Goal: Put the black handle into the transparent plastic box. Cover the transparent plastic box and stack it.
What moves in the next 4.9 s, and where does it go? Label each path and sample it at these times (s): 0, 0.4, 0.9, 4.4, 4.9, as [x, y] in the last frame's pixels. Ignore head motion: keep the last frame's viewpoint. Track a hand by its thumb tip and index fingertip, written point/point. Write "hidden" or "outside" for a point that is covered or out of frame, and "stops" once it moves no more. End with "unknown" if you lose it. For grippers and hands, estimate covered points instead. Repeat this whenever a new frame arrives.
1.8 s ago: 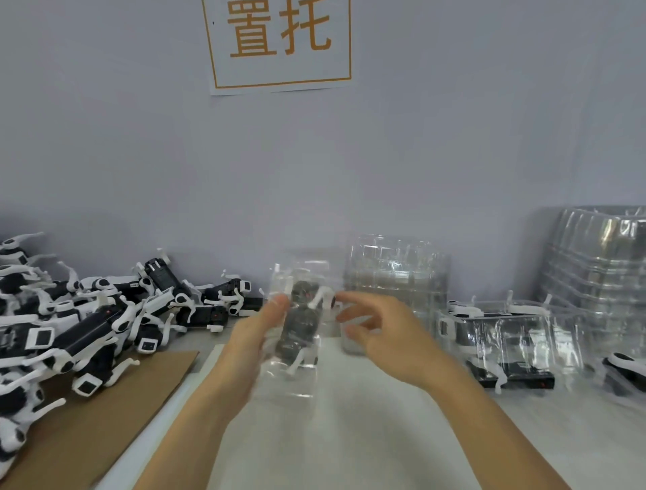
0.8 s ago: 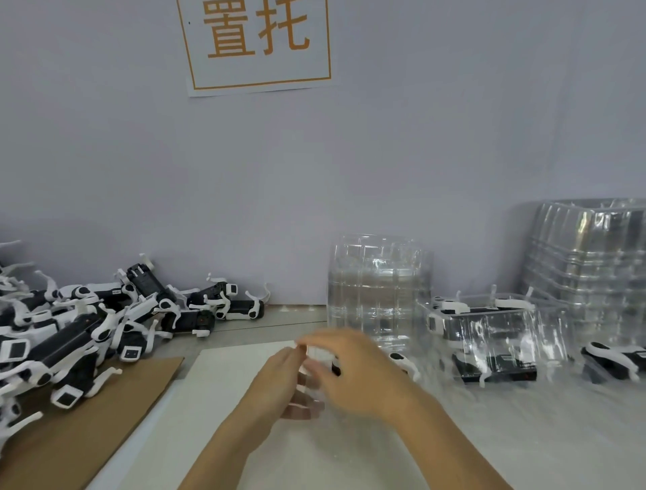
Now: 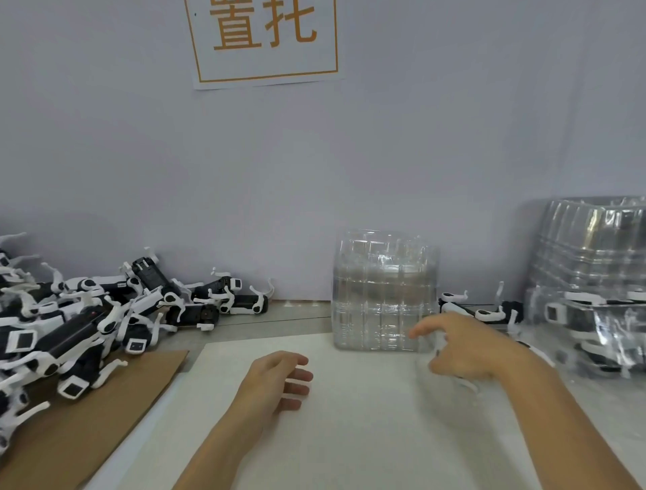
clear plastic tray: hidden [388, 255] [397, 245] [301, 400] [301, 400]
left hand: [294, 362]/[308, 367] [333, 310]/[336, 292] [346, 242]/[361, 231] unknown
right hand: [434, 365]/[405, 335] [428, 345]/[400, 319] [402, 310]/[389, 295] unknown

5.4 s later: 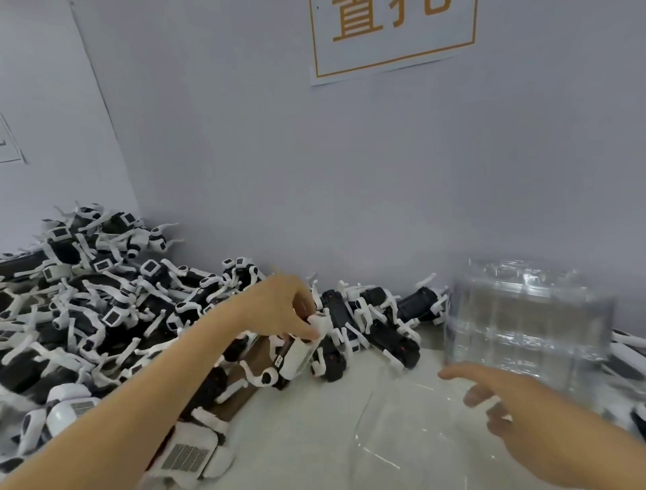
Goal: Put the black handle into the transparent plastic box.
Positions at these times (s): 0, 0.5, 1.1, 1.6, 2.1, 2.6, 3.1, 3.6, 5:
black and white robot dog toy: hidden [455, 302] [447, 409] [443, 406] [449, 428] [464, 432] [480, 393] [425, 322] [439, 406]
clear plastic tray: [419, 434] [419, 434] [448, 460] [447, 456] [451, 457] [455, 462] [468, 415] [408, 311] [439, 432]

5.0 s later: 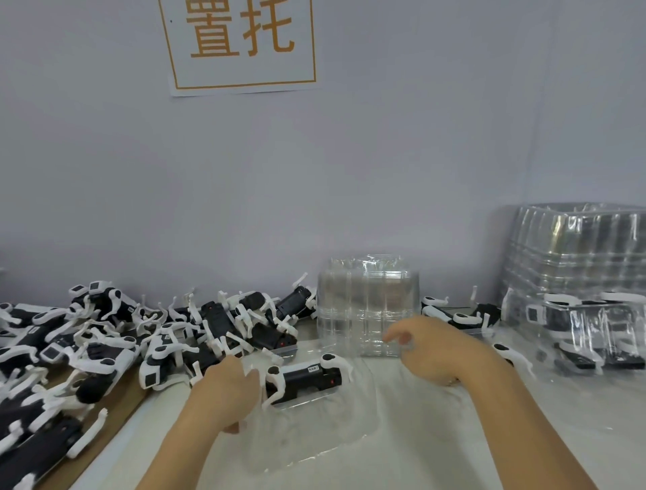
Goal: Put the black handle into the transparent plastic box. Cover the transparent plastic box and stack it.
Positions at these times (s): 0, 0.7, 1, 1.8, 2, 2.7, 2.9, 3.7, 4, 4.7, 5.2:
black and white robot dog toy: [305, 381] [397, 306] [475, 319] [470, 313] [459, 318] stops
clear plastic tray: [308, 404] [391, 327] [472, 338] [473, 335] [466, 334] stops
clear plastic tray: hidden hidden hidden [378, 274] [373, 274] [369, 222] [353, 179] [317, 255] [322, 275] [297, 363] [311, 417]
small stack of clear plastic trays: [368, 286] [368, 286] [368, 286] [368, 286] [368, 286] [370, 239] [359, 270] stops
left hand: [252, 367]/[236, 382] [299, 311]/[304, 299] [312, 331]/[322, 319] [354, 286]/[356, 259] [350, 284]/[360, 268] [329, 213]/[340, 210] [318, 207]/[322, 203] [297, 309]/[315, 295] [298, 292]/[291, 272] [212, 317]/[206, 305] [181, 376]/[190, 331]
right hand: [404, 346]/[376, 334] [431, 294]/[423, 269] [516, 310]/[504, 282] [466, 296]/[456, 292] [465, 289]/[450, 283] [446, 286]/[429, 279] [442, 292]/[427, 288] [389, 219]/[370, 245] [361, 270]/[376, 255] [336, 330]/[349, 335] [326, 365]/[340, 313]

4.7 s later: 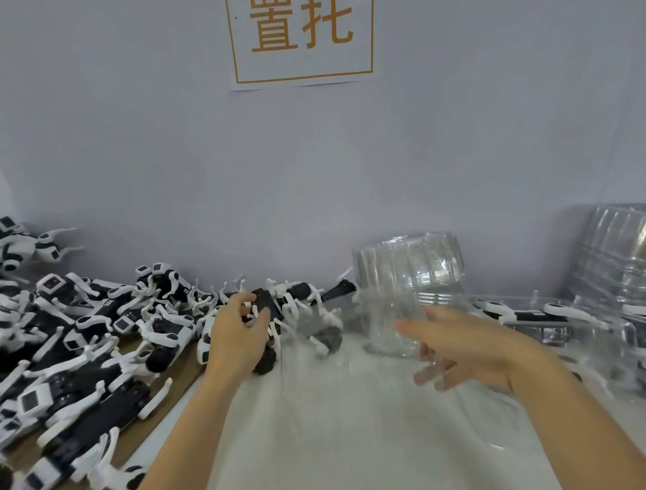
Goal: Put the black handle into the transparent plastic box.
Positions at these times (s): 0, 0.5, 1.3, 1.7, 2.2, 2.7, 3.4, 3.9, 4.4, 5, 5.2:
black and white robot dog toy: [257, 352] [249, 346] [362, 277] [400, 277] [349, 334] [339, 336] [348, 375] [342, 382] [356, 382] [348, 385] [348, 382]
clear plastic tray: [353, 354] [368, 408] [368, 408] [368, 408] [354, 410] stops
left hand: [265, 303]/[259, 291] [234, 356]/[243, 314] [376, 324]/[435, 310] [392, 339]/[446, 364] [316, 366]/[327, 359] [312, 355]/[325, 351] [316, 369]/[322, 353] [316, 370]/[321, 354] [328, 365]/[324, 352] [311, 355]/[316, 349] [301, 340]/[312, 333]
right hand: [389, 325]/[401, 331] [378, 359]/[390, 309] [404, 255]/[372, 292] [395, 283]/[381, 283] [370, 350]/[346, 321] [363, 347]/[334, 317] [368, 380]/[342, 365] [327, 383]/[318, 393] [387, 363]/[377, 357] [328, 377]/[312, 366] [345, 366]/[325, 345]

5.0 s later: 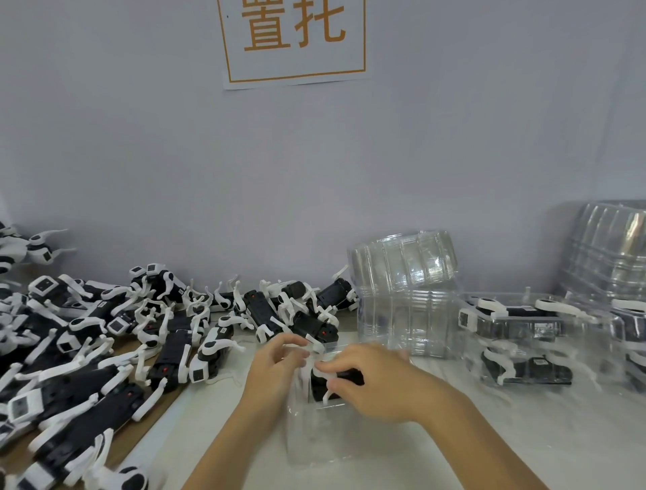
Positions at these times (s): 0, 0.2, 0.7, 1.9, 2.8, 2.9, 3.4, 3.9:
black and white robot dog toy: [343, 382] [344, 379] [352, 373] [328, 276] [362, 306] [373, 293] [489, 242] [550, 269]
clear plastic tray: [348, 406] [347, 406] [350, 397] [311, 276] [377, 315] [387, 305] [493, 262] [549, 293]
left hand: [306, 353]/[311, 347] [296, 338]/[307, 331] [384, 409]/[356, 355] [286, 264]/[317, 270] [395, 356]/[363, 281] [378, 310]/[345, 253] [414, 255]/[418, 259] [470, 262]/[455, 270]
right hand: [324, 374]/[307, 364] [340, 363]/[320, 343] [376, 327]/[361, 306] [364, 281]/[353, 272] [382, 284]/[396, 259] [404, 268]/[408, 255] [568, 216]/[577, 194] [630, 266]/[606, 288]

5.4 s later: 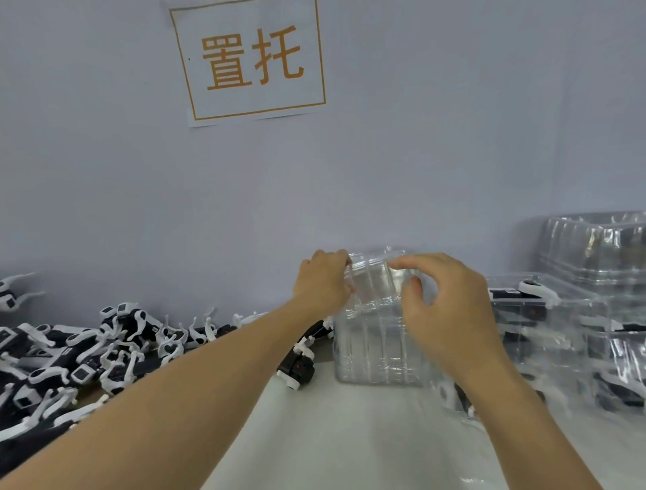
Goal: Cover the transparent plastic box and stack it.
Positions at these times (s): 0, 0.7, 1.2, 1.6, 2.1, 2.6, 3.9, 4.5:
small stack of clear plastic trays: [376, 281] [325, 261] [320, 269] [321, 275] [329, 279] [248, 267] [280, 405] [265, 411]
clear plastic tray: hidden hidden hidden hidden hidden [340, 282] [327, 285] [291, 309]
left hand: [349, 278]/[346, 261] [317, 289]/[304, 277] [306, 293]/[301, 279] [305, 295]/[300, 283] [370, 337]/[314, 249] [276, 310]/[225, 241] [265, 431]/[263, 376] [250, 326]/[253, 284]
right hand: [411, 281]/[384, 263] [348, 272]/[346, 277] [352, 283]/[335, 285] [350, 290]/[334, 287] [343, 296]/[336, 276] [366, 289]/[359, 269] [380, 289]/[363, 266] [346, 301]/[334, 284]

